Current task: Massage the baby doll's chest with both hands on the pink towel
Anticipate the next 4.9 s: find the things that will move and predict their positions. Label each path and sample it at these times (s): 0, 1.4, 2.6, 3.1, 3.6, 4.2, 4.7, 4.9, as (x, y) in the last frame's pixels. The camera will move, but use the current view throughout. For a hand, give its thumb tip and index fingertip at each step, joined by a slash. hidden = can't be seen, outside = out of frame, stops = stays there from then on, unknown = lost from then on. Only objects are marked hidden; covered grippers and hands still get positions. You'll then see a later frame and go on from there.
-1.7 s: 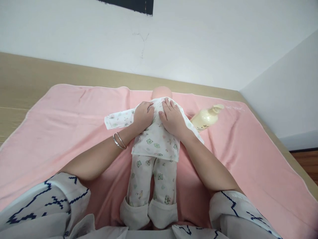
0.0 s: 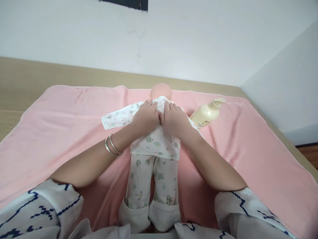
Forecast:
left hand: (155, 110)/(157, 115) (156, 107)/(155, 105) (154, 107)/(155, 113) (155, 106)/(155, 103) (155, 107)/(154, 101) (156, 108)/(157, 104) (155, 109)/(157, 109) (155, 108)/(155, 106)
right hand: (160, 112)/(165, 103) (163, 108)/(166, 100) (159, 114)/(162, 111) (159, 106)/(163, 102) (163, 109)/(162, 102) (163, 110)/(162, 101) (159, 119)/(162, 109) (159, 115)/(160, 109)

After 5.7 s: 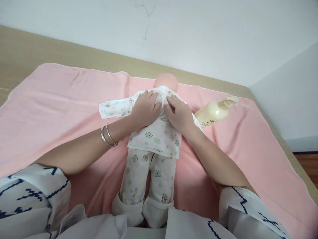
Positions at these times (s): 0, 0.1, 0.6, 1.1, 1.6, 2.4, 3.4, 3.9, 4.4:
left hand: (158, 101)/(160, 101) (160, 104)/(162, 105) (155, 97)/(160, 99) (155, 99)/(158, 95) (155, 99)/(159, 98) (158, 100)/(159, 99) (157, 101)/(159, 94) stops
right hand: (165, 103)/(161, 101) (166, 102)/(164, 96) (158, 118)/(155, 105) (161, 107)/(163, 93) (162, 106)/(164, 93) (164, 105)/(160, 104) (170, 99)/(168, 87) (167, 106)/(167, 84) (167, 106)/(169, 86)

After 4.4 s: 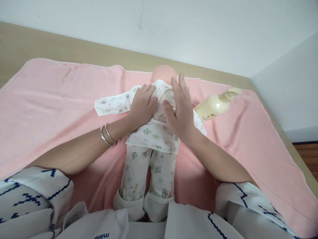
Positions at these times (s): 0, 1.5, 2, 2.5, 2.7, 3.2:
left hand: (154, 95)/(157, 87) (155, 97)/(157, 88) (216, 73)/(214, 82) (220, 54)/(231, 76) (202, 62)/(207, 83) (161, 48)/(189, 63)
right hand: (165, 100)/(166, 78) (159, 107)/(159, 91) (269, 59)/(280, 25) (220, 61)/(205, 82) (210, 66)/(207, 90) unknown

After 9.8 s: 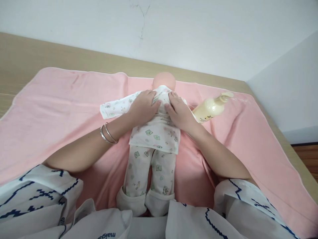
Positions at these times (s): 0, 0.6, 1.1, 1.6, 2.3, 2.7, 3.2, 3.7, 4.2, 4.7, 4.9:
right hand: (164, 104)/(167, 93) (162, 104)/(165, 93) (161, 107)/(167, 97) (163, 102)/(167, 93) (162, 102)/(164, 90) (165, 98)/(171, 88) (165, 102)/(164, 99) (161, 108)/(159, 99) (162, 108)/(162, 97) (164, 99)/(165, 91) (164, 100)/(165, 92)

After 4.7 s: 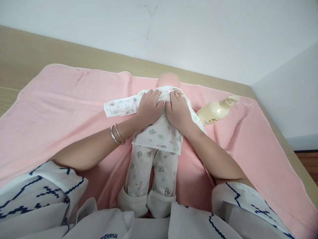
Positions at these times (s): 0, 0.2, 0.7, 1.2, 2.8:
left hand: (159, 100)/(161, 93) (160, 99)/(161, 93) (156, 97)/(160, 101) (160, 102)/(164, 105) (130, 92)/(132, 54)
right hand: (167, 100)/(168, 92) (167, 101)/(169, 93) (160, 113)/(161, 99) (165, 107)/(168, 96) (160, 109)/(161, 94)

